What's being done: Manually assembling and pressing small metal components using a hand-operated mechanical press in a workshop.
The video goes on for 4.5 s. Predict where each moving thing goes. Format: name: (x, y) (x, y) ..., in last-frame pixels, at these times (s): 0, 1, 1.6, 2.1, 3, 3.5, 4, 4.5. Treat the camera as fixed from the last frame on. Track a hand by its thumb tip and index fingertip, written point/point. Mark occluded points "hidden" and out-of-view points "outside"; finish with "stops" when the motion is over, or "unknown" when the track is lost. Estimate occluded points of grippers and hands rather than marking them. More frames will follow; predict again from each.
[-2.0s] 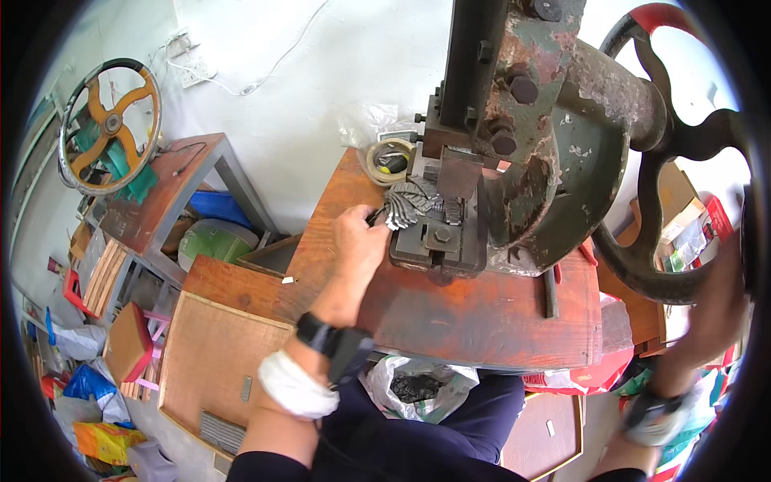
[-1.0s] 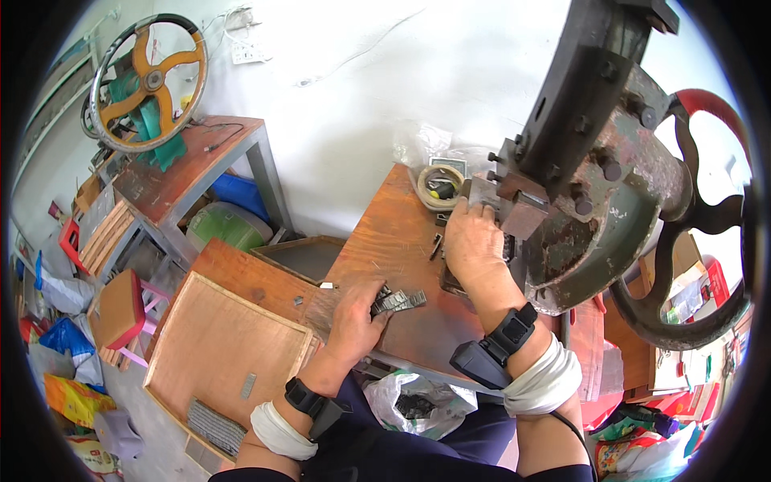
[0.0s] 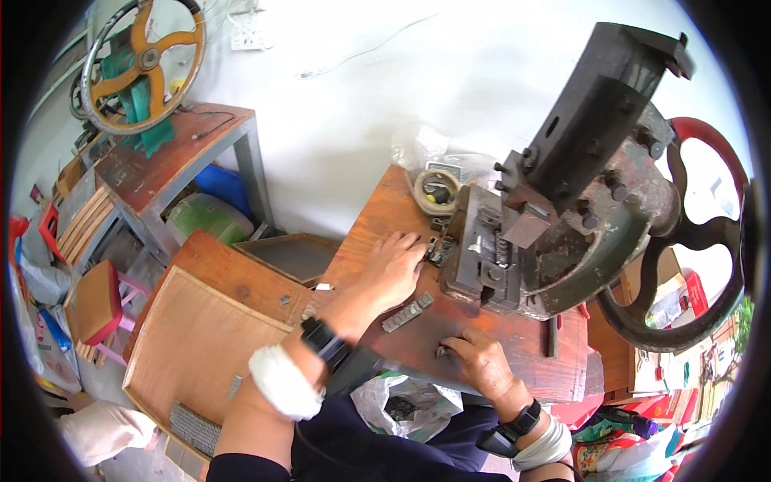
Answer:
metal link strip: (443, 351) (462, 343) (462, 343) (462, 343) (462, 343) (462, 343) (453, 333) (489, 342)
short metal link strip: hidden hidden (525, 292) (532, 337) (512, 328) stops
metal link strip: (407, 312) (407, 312) (407, 312) (407, 312) (407, 312) (407, 312) (406, 330) (408, 340)
left hand: (416, 267)/(422, 249) (423, 240)/(431, 231) (430, 253)/(446, 234) (419, 261)/(418, 249) (398, 256)/(392, 244) (444, 348)/(442, 339) (401, 341)/(399, 314) (394, 319)/(393, 291)
right hand: (455, 352)/(448, 341) (510, 268)/(500, 253) (531, 308)/(539, 291) (524, 348)/(530, 332) (493, 353)/(496, 339) (479, 352)/(482, 341) (439, 362)/(448, 332) (407, 359)/(431, 307)

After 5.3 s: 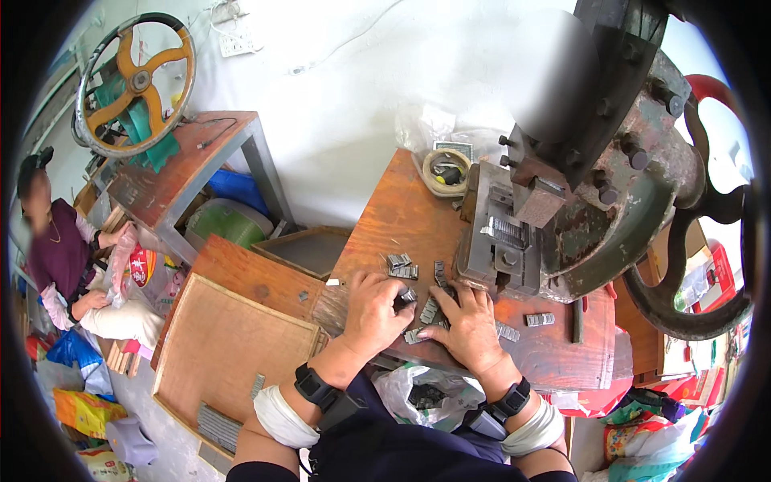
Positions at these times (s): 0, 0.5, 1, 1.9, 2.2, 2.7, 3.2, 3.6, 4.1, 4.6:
metal link strip: (417, 335) (417, 335) (417, 335) (417, 335) (417, 335) (419, 336) (450, 343) (442, 334) (447, 341) (454, 396)
metal link strip: (430, 310) (430, 310) (430, 310) (430, 310) (430, 310) (430, 310) (452, 312) (450, 328) hidden hidden
metal link strip: (440, 272) (454, 300) (467, 320) (469, 322) (469, 322) (469, 322) (469, 322) (469, 322) (451, 320) (476, 397)
left hand: (409, 299)/(404, 289) (412, 302)/(412, 293) (409, 318)/(405, 288) (403, 316)/(397, 298) (404, 303)/(408, 289) (400, 293)/(398, 284) (440, 344)/(441, 319) (440, 344)/(437, 322) (438, 355)/(439, 345) (442, 400)/(439, 389)
right hand: (420, 336)/(440, 288) (461, 314)/(465, 302) (471, 342)/(475, 316) (511, 343)/(517, 322) (463, 337)/(463, 321) (438, 346)/(435, 327) (502, 343)/(507, 324) (489, 331)/(494, 311) (457, 329)/(465, 316) (476, 410)/(481, 398)

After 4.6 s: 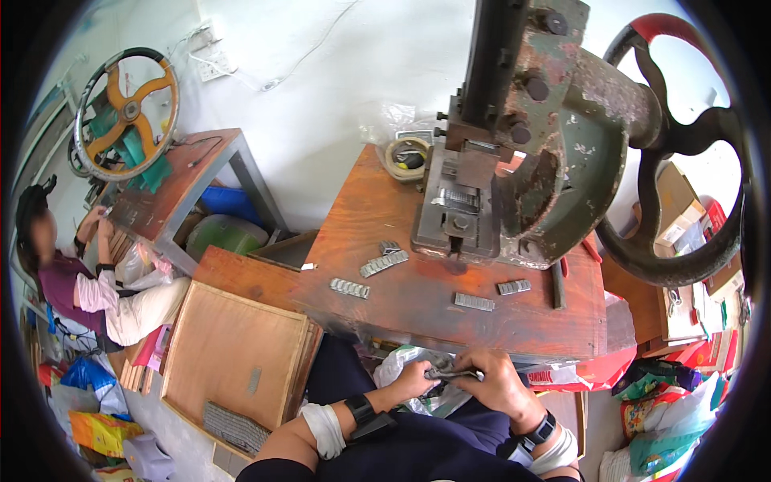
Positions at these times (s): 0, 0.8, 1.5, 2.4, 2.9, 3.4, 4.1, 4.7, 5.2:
metal link strip: (473, 301) (473, 301) (473, 301) (473, 301) (473, 301) (473, 301) (468, 312) (522, 291) (483, 377)
short metal link strip: (513, 287) (513, 287) (513, 287) (513, 287) (513, 287) (513, 287) (513, 287) (530, 291) (494, 385)
metal link strip: (441, 374) (439, 388) (429, 388) hidden hidden hidden hidden hidden hidden
metal link strip: (384, 263) (384, 263) (384, 263) (384, 263) (384, 263) (384, 263) (384, 263) (376, 305) (369, 340)
metal link strip: (464, 374) (452, 391) (439, 390) hidden hidden hidden hidden hidden hidden
left hand: (436, 382)/(432, 372) (435, 395)/(435, 386) (427, 396)/(425, 384) (392, 268)/(387, 262) (330, 368)/(329, 364) (241, 361)/(236, 360) (391, 299)/(384, 284) (402, 279)/(399, 271) (380, 344)/(388, 335)
right hand: (457, 382)/(460, 369) (446, 402)/(447, 390) (436, 398)/(438, 386) (455, 395)/(453, 380) (349, 372)/(334, 355) (395, 377)/(384, 364) (476, 322)/(474, 303) (527, 304)/(526, 285) (487, 379)/(486, 366)

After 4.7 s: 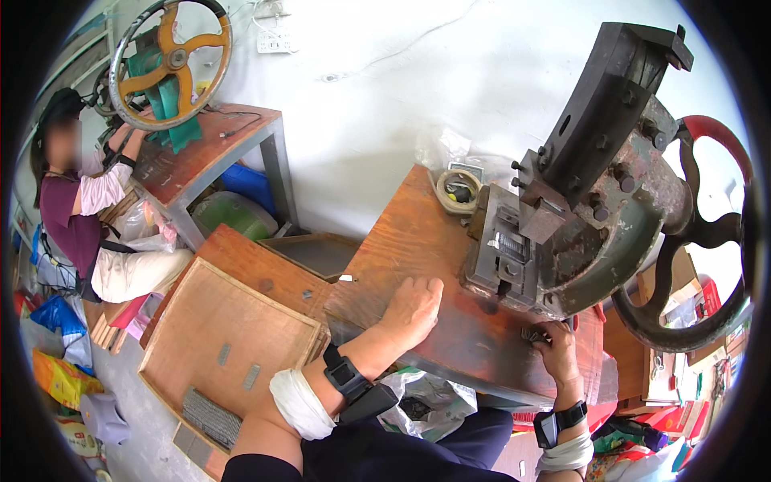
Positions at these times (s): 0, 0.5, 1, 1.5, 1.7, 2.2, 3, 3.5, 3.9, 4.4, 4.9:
metal link strip: (532, 334) (489, 407) hidden hidden hidden hidden hidden hidden hidden hidden hidden
short metal link strip: (542, 335) (500, 415) hidden hidden hidden hidden hidden hidden hidden hidden hidden
metal link strip: (401, 327) (387, 358) hidden hidden hidden hidden hidden hidden hidden hidden hidden
bunch of metal link strips: hidden hidden (199, 395) (201, 391) (204, 394) (207, 395) (206, 391) (207, 355) (489, 231) (493, 245) (486, 239)
left hand: (431, 304)/(431, 296) (402, 365)/(410, 357) (387, 408)/(382, 403) (199, 388)/(184, 378) (202, 399)/(192, 388) (206, 407)/(200, 388) (202, 408)/(193, 389) (214, 366)/(211, 357) (486, 249)/(472, 239) (509, 235)/(492, 219) (479, 230)/(491, 217)
right hand: (535, 346)/(538, 329) (491, 410)/(491, 398) (449, 439)/(441, 411) (463, 437)/(458, 423) (456, 428)/(448, 411) (448, 427)/(438, 411) (445, 430)/(438, 413) (435, 433)/(431, 416) (455, 434)/(452, 418) (451, 433)/(448, 414) (509, 363)/(516, 346)

